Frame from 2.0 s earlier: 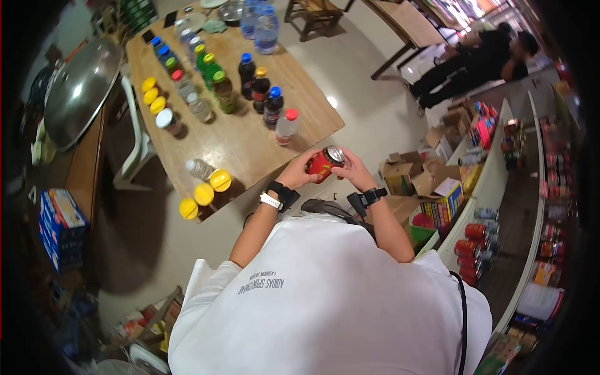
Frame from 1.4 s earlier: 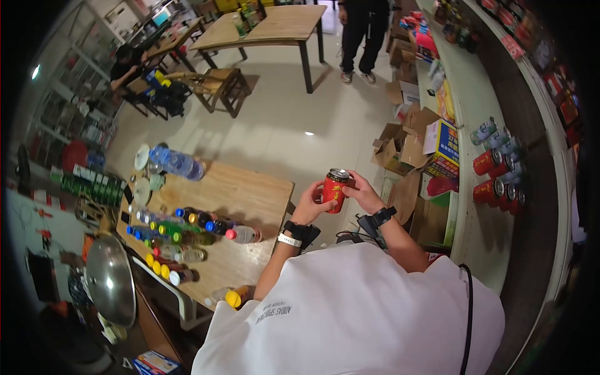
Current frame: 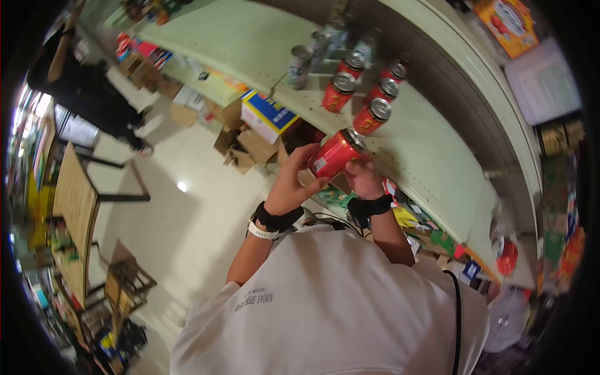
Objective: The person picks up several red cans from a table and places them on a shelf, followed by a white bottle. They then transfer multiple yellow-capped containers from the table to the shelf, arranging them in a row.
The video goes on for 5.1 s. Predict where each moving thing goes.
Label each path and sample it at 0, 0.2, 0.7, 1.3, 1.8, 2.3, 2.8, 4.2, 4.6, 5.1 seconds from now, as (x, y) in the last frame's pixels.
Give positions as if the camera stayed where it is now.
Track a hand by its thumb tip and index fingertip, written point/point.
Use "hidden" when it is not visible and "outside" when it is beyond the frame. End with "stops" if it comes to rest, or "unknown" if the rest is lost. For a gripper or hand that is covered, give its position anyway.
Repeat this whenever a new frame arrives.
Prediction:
red drink can: (336, 154) (355, 160) (403, 162) (422, 130) (428, 105) hidden hidden hidden hidden hidden
left hand: (324, 182)/(317, 145) (344, 181)/(344, 148) (395, 178)/(396, 153) (412, 138)/(411, 122) (431, 118)/(424, 96) (428, 109)/(427, 103) (426, 104)/(424, 93) (422, 115)/(423, 107) (426, 111)/(428, 100) (428, 107)/(429, 97)
right hand: (348, 165)/(341, 136) (358, 172)/(366, 148) (400, 169)/(412, 153) (415, 138)/(429, 123) (420, 108)/(428, 95) (419, 98)/(420, 94) (417, 93)/(418, 90) (428, 104)/(427, 104) (426, 96)/(425, 96) (425, 90)/(423, 91)

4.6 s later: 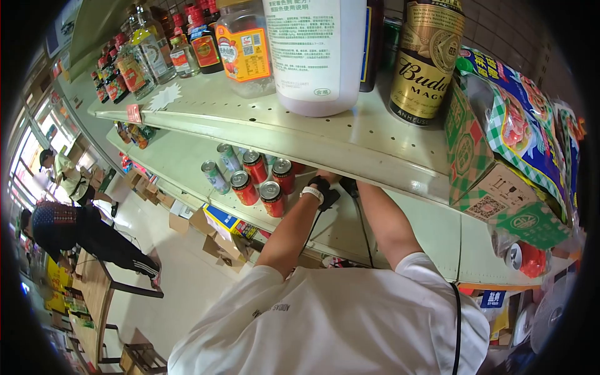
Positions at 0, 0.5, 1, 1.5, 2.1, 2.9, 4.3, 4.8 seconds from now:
left hand: (344, 168)/(344, 157) (345, 163)/(345, 153) (338, 191)/(341, 188) (261, 268)/(263, 272) (238, 354)/(234, 354) outside outside outside
right hand: (342, 153)/(342, 154) (337, 148)/(337, 150) (349, 156)/(348, 159) (320, 236)/(316, 240) (246, 341)/(248, 339) outside outside outside

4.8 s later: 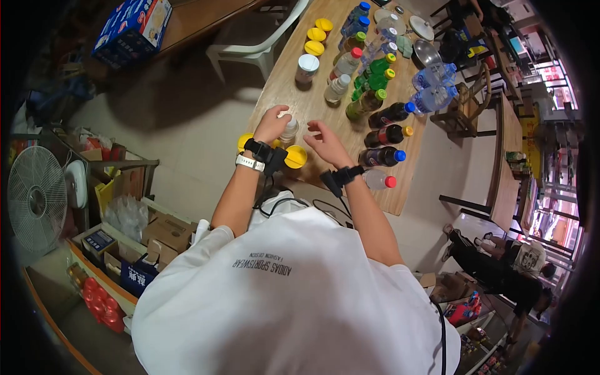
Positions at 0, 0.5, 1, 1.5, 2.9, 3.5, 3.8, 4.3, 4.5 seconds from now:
small clear bottle with white cap: (289, 129) (291, 121) (309, 107) (337, 105) stops
left hand: (289, 116)/(288, 109) (291, 118)/(295, 114) (306, 101)/(307, 100) (336, 105)/(339, 99) (344, 106)/(342, 94) (340, 107)/(339, 92) (342, 107)/(340, 91) (343, 107)/(341, 92) (340, 104)/(335, 92)
right hand: (304, 137)/(307, 126) (289, 126)/(290, 116) (302, 110)/(304, 105) (333, 109)/(336, 98) (338, 105)/(340, 97) (336, 100)/(340, 92) (335, 100)/(340, 93) (334, 107)/(339, 96) (332, 109)/(342, 97)

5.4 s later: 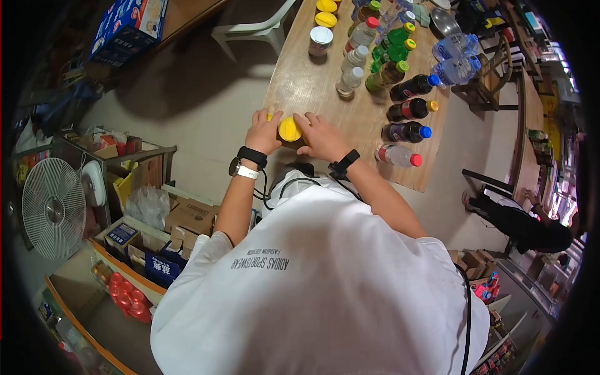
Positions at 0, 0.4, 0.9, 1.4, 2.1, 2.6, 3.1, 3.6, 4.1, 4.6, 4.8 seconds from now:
red can with yellow lid: (268, 122) (269, 121) (283, 91) (289, 86) stops
red can with yellow lid: (290, 132) (289, 132) (305, 102) (310, 94) stops
orange can with yellow lid: (314, 139) (313, 139) (327, 113) (332, 106) stops
clear bottle with red cap: (397, 156) (397, 156) (397, 156) (397, 156) (397, 156) (410, 163) (407, 167) (402, 174) (396, 171) (382, 133) (382, 108)
left hand: (276, 140)/(280, 113) (276, 129)/(281, 119) (292, 96)/(298, 89) (298, 94)/(303, 84) (378, 124)/(379, 119) (408, 173)/(422, 156) (406, 174)/(419, 160) (406, 180)/(416, 163) (399, 176)/(407, 157) (394, 139)/(393, 122) (395, 113)/(391, 99)
right hand: (300, 150)/(296, 115) (296, 144)/(291, 116) (312, 113)/(309, 87) (314, 107)/(318, 78) (404, 138)/(402, 142) (415, 173)/(424, 161) (417, 177)/(423, 168) (417, 189)/(422, 179) (417, 193)/(423, 178) (396, 175)/(402, 148) (390, 148)/(399, 119)

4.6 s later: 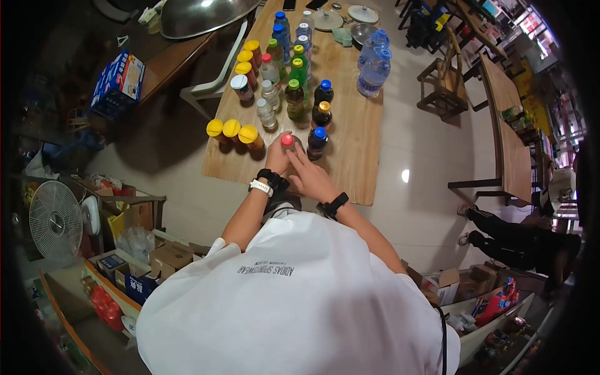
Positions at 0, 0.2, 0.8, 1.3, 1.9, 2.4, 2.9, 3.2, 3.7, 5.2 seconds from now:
clear bottle with red cap: (287, 147) (285, 126) (290, 117) stops
left hand: (295, 148)/(292, 134) (291, 126)/(288, 115) (292, 120)/(288, 101) (291, 119)/(287, 99) (283, 121)/(276, 104) (305, 128)/(304, 128) (321, 165)/(320, 166) (312, 193)/(314, 194) (306, 196)/(303, 199) (236, 153)/(235, 144)
right hand: (294, 178)/(290, 151) (285, 156)/(285, 127) (278, 140)/(283, 117) (278, 137)/(282, 116) (285, 129)/(288, 111) (324, 137)/(327, 138) (354, 163)/(360, 169) (354, 180)/(352, 180) (346, 182)/(351, 185) (243, 144)/(244, 129)

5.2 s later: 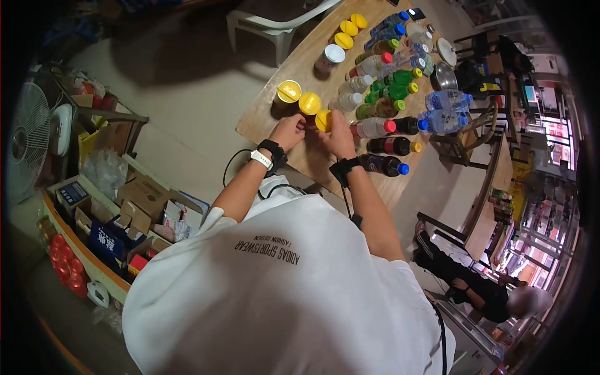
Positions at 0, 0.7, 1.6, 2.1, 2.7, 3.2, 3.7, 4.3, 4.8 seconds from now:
red can with yellow lid: (308, 108) (309, 103) (330, 107) (384, 194) (389, 285) (348, 336) (317, 363) (315, 370) outside
left hand: (302, 133)/(303, 121) (308, 113)/(315, 88) (333, 102)/(340, 80) (395, 199)/(407, 179) (395, 293)/(405, 286) (353, 345)/(356, 345) (325, 369)/(320, 370) (323, 374)/outside outside
right hand: (320, 131)/(331, 117) (325, 128)/(335, 113) (334, 130)/(342, 111) (376, 212)/(390, 193) (382, 294)/(390, 288) (344, 336)/(347, 337) (322, 364)/(319, 367) (320, 374)/(315, 374) outside

